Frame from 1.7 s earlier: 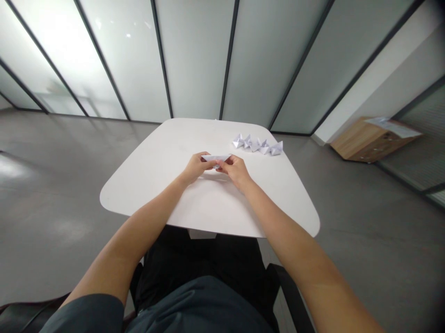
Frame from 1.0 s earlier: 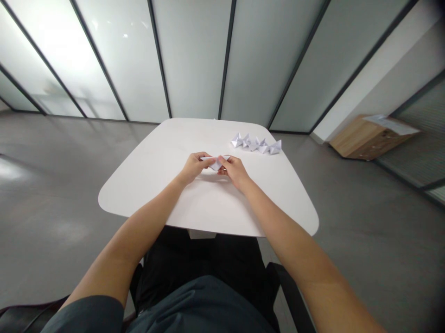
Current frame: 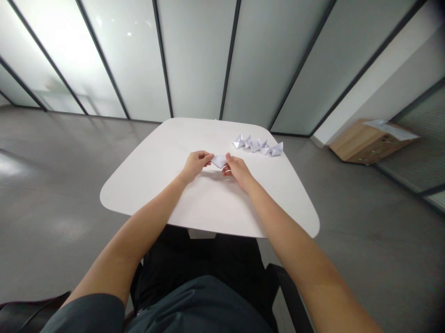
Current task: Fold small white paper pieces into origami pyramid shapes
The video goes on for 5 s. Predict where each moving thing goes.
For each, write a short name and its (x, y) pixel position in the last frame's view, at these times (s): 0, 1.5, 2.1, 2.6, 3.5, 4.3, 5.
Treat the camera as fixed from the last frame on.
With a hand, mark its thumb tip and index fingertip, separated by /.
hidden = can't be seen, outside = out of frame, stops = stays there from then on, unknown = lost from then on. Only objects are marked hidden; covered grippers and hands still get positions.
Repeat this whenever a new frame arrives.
left hand: (215, 155)/(213, 159) (215, 165)/(221, 158) (219, 164)/(223, 162) (219, 165)/(219, 156) (220, 165)/(217, 154) (219, 168)/(217, 153) (220, 171)/(219, 156)
right hand: (225, 152)/(223, 163) (219, 159)/(218, 160) (219, 163)/(219, 158) (220, 163)/(218, 161) (218, 162)/(221, 155) (217, 162)/(223, 164) (220, 159)/(223, 165)

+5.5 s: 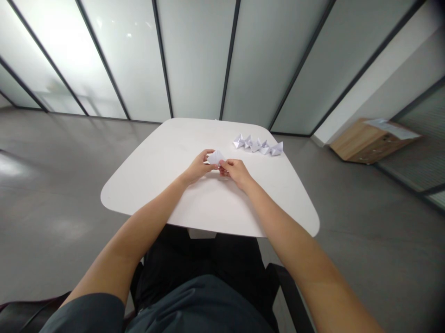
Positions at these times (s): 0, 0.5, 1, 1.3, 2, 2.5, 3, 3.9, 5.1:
white folded paper boat: (215, 158) (218, 158) (215, 165) (215, 166) (216, 170) (216, 168) (215, 163) (214, 165) (215, 167)
left hand: (219, 167)/(215, 153) (215, 155)/(212, 159) (214, 157)/(211, 160) (215, 159)/(214, 160) (217, 162)/(215, 163) (214, 159)/(212, 160) (208, 155)/(208, 152) (213, 172)/(210, 161) (212, 173)/(208, 169)
right hand: (219, 159)/(221, 167) (220, 158)/(224, 167) (215, 164)/(220, 171) (219, 163)/(217, 160) (218, 164)/(218, 163) (221, 163)/(220, 161) (225, 161)/(224, 160) (226, 165)/(226, 165) (216, 174)/(222, 170)

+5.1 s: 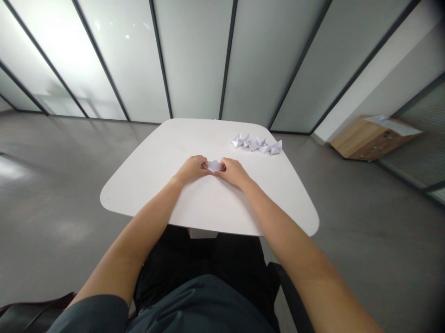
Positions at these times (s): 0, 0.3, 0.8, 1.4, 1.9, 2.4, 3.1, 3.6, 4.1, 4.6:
white folded paper boat: (214, 166) (214, 168) (214, 168) (214, 168) (213, 167) (215, 161) (217, 162) (216, 164) (217, 165) (220, 149)
left hand: (211, 173)/(207, 169) (213, 169)/(208, 169) (211, 170)/(213, 164) (210, 169)/(210, 167) (212, 174)/(210, 166) (215, 165)/(211, 156) (214, 164)/(211, 154) (207, 167)/(208, 159) (205, 163)/(206, 159) (200, 158)/(202, 152)
right hand: (215, 174)/(221, 170) (217, 172)/(219, 170) (217, 173)/(216, 172) (218, 172)/(216, 172) (221, 168)/(218, 166) (218, 166)/(222, 159) (220, 166)/(222, 162) (224, 169)/(222, 158) (230, 167)/(227, 162) (228, 151)/(227, 151)

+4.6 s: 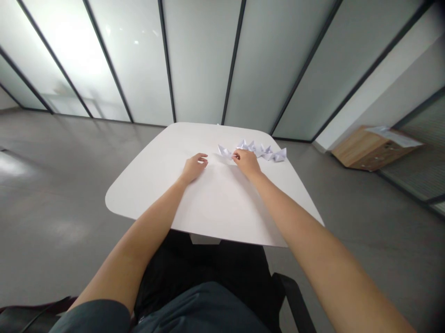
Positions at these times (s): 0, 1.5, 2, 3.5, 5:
white folded paper boat: (226, 154) (261, 161) (261, 159) (266, 159) (266, 159)
left hand: (206, 163)/(207, 157) (209, 167)/(212, 166) (212, 168)/(213, 167) (221, 182)/(219, 169) (182, 208)/(172, 215)
right hand: (234, 157)/(233, 156) (271, 164)/(269, 164) (268, 161)/(265, 156) (220, 181)/(221, 171) (268, 215)/(260, 208)

